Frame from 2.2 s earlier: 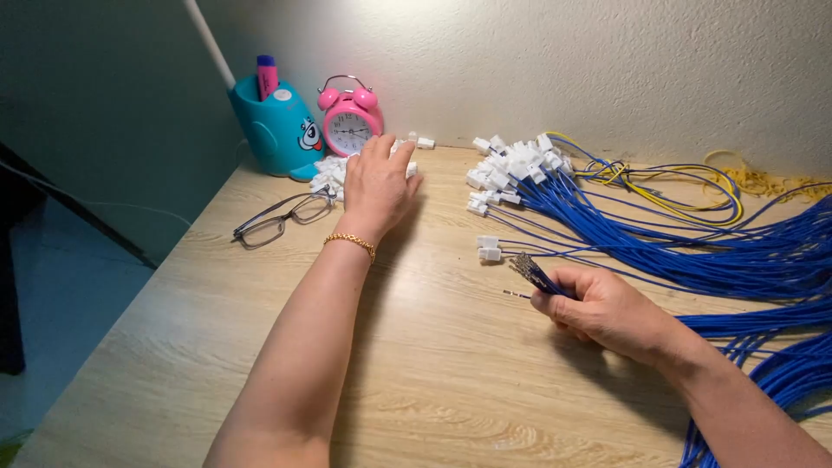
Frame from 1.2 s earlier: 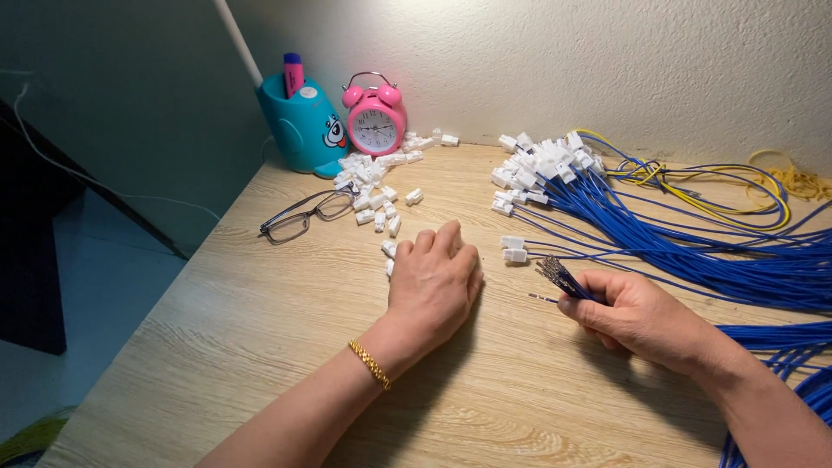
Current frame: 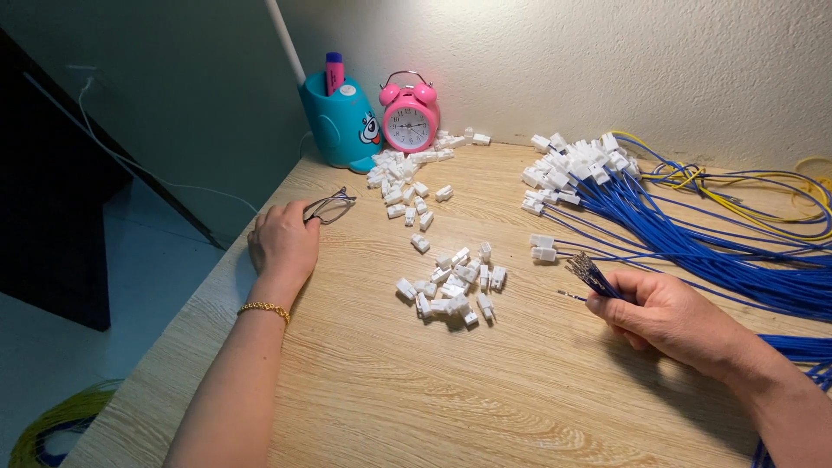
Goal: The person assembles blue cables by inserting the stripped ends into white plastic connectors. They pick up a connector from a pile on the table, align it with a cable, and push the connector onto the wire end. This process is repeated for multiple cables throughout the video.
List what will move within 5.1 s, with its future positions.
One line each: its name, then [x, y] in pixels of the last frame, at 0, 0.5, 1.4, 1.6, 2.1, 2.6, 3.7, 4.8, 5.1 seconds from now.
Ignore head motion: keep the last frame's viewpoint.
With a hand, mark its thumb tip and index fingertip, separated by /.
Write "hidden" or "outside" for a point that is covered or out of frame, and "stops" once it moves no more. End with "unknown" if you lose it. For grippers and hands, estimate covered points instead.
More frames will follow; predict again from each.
bundle of blue cables with bare metal terminals: [599, 282] [600, 284] [600, 283] [599, 283] [602, 283] [602, 287] [601, 285] [600, 273] [610, 268]
pile of loose white connectors: [435, 254] [434, 237] [454, 230] [455, 224] [476, 233] [494, 233] [486, 233] [505, 265] [505, 265]
left hand: [315, 220]/[308, 205] [415, 159]/[393, 148] [448, 183]/[441, 169] [441, 165]/[432, 151] [483, 180]/[464, 174] [510, 148]/[499, 134] [496, 156]/[465, 144] [501, 190]/[489, 174] [562, 243]/[529, 213]

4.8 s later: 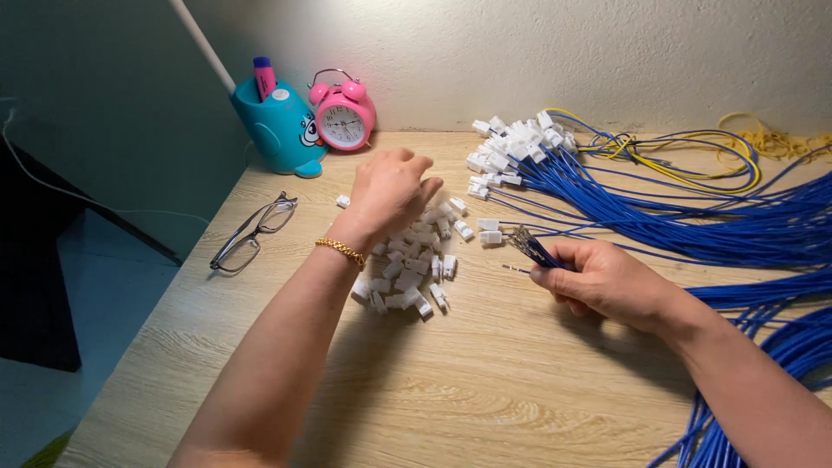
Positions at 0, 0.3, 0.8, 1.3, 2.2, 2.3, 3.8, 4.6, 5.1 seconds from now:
bundle of blue cables with bare metal terminals: [537, 252] [546, 246] [535, 216] [551, 229] [575, 240] stops
left hand: [440, 182]/[429, 166] [502, 227]/[472, 201] [458, 253]/[462, 247] [470, 233]/[467, 228] [513, 272]/[505, 248] [520, 278]/[508, 254] [501, 257]/[501, 235] stops
right hand: [533, 282]/[543, 291] [538, 273]/[549, 281] [529, 236]/[538, 240] [537, 250]/[547, 258] [545, 258]/[559, 267] [541, 260]/[556, 267] [547, 260]/[557, 269] [547, 261]/[553, 262] [546, 260]/[553, 260]

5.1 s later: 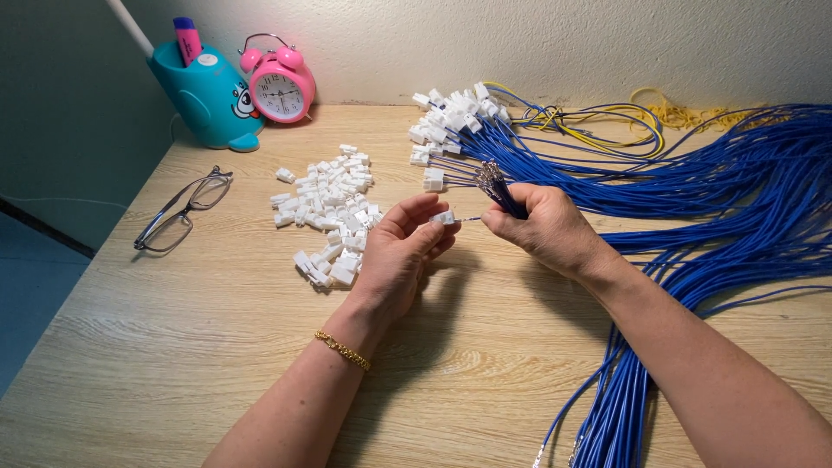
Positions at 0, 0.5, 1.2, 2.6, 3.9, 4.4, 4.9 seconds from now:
bundle of blue cables with bare metal terminals: [503, 196] [500, 202] [494, 212] [508, 174] [500, 193] [505, 195] [506, 198]
white plastic connector: [443, 218] [452, 220] [466, 230] [449, 249] stops
left hand: [443, 222]/[437, 196] [445, 220]/[440, 196] [459, 229]/[452, 208] [401, 258]/[404, 249] [444, 225]/[455, 205] [449, 224]/[449, 200] [440, 214]/[443, 200]
right hand: [483, 219]/[489, 219] [481, 226]/[487, 226] [477, 231]/[482, 232] [491, 194]/[493, 189] [479, 213]/[487, 225] [482, 219]/[496, 231] [489, 225]/[497, 230]

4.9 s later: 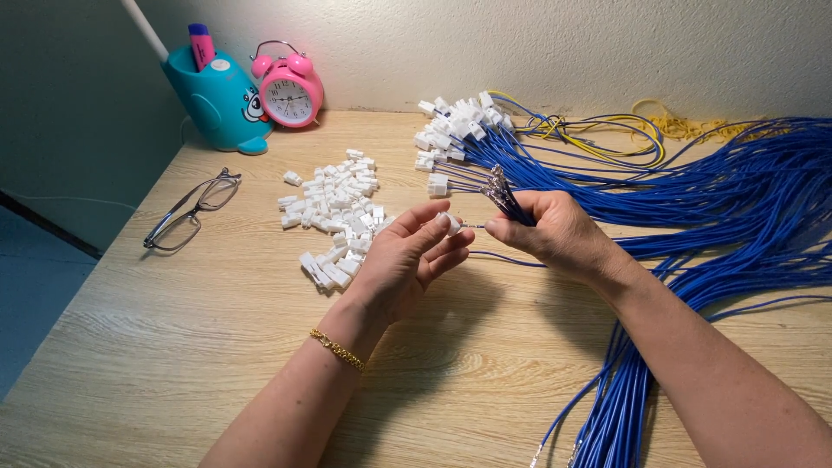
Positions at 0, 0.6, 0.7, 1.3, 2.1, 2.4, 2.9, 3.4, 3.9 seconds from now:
bundle of blue cables with bare metal terminals: [510, 204] [511, 205] [509, 204] [503, 213] [499, 209] [511, 188] [511, 187] [506, 191] [495, 212]
white plastic connector: [450, 224] [456, 223] [457, 223] [466, 232] [468, 223] [475, 186] [450, 224] [450, 224] hidden
left hand: [445, 218]/[448, 205] [446, 215]/[444, 219] [446, 216]/[444, 220] [461, 225]/[452, 225] [460, 216]/[445, 202] [382, 200]/[379, 189] [397, 232]/[396, 225] [427, 203]/[414, 196] [460, 212]/[465, 206]
right hand: [492, 231]/[500, 235] [493, 232]/[498, 233] [494, 232]/[498, 234] [487, 238]/[493, 239] [480, 229]/[485, 232] [491, 204]/[495, 198] [488, 210]/[496, 200] [490, 205]/[498, 215] [469, 229]/[484, 244]

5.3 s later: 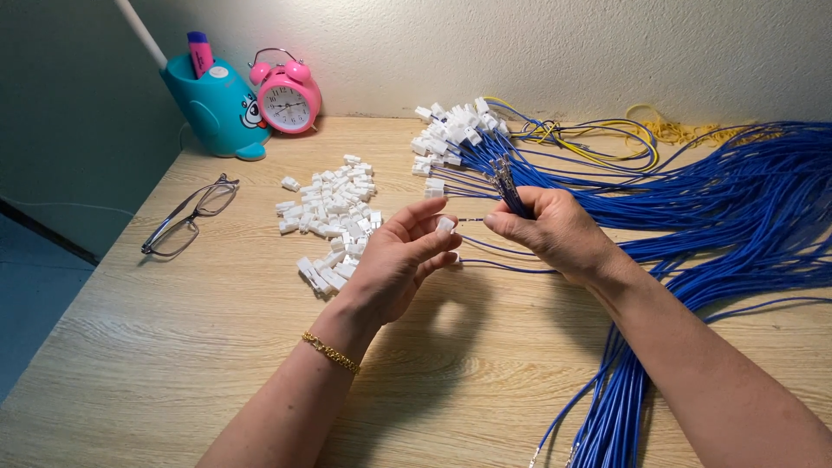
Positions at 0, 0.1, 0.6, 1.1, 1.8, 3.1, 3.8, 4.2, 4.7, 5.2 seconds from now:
bundle of blue cables with bare metal terminals: [512, 199] [513, 199] [512, 201] [507, 204] [504, 209] [498, 214] [489, 226] [493, 214] [500, 202] [497, 204]
white plastic connector: [445, 226] [446, 226] [450, 223] [455, 228] [461, 230] [468, 233] hidden hidden [441, 235] [441, 235]
left hand: [451, 231]/[444, 201] [451, 231]/[445, 204] [443, 228]/[450, 207] [449, 230]/[449, 207] [454, 232]/[455, 217] [460, 235]/[461, 222] [457, 221]/[456, 206] [456, 222]/[460, 220] [397, 193]/[403, 192] [391, 243]/[390, 240]
right hand: [488, 222]/[493, 220] [487, 224]/[491, 222] [486, 229]/[492, 228] [491, 236]/[494, 237] [487, 239]/[490, 239] [477, 239]/[482, 241] [461, 247]/[471, 255] [475, 236]/[482, 239] [482, 222]/[490, 231] [482, 225]/[490, 234]

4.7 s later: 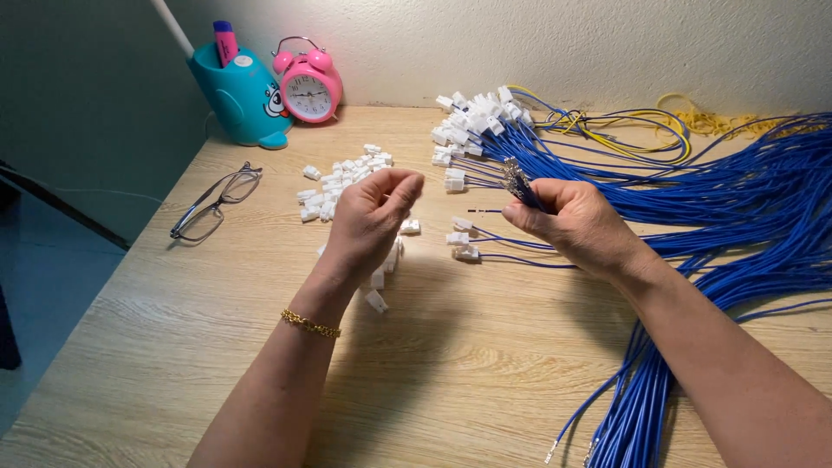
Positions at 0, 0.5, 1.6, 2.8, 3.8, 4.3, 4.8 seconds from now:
white plastic connector: [411, 227] hidden [465, 215] [471, 216] [474, 218] stops
left hand: [418, 180]/[424, 180] [410, 231]/[409, 228] [470, 219]/[467, 200] [467, 220]/[470, 199] [473, 221]/[475, 202] [478, 223]/[477, 205] [480, 226]/[479, 207]

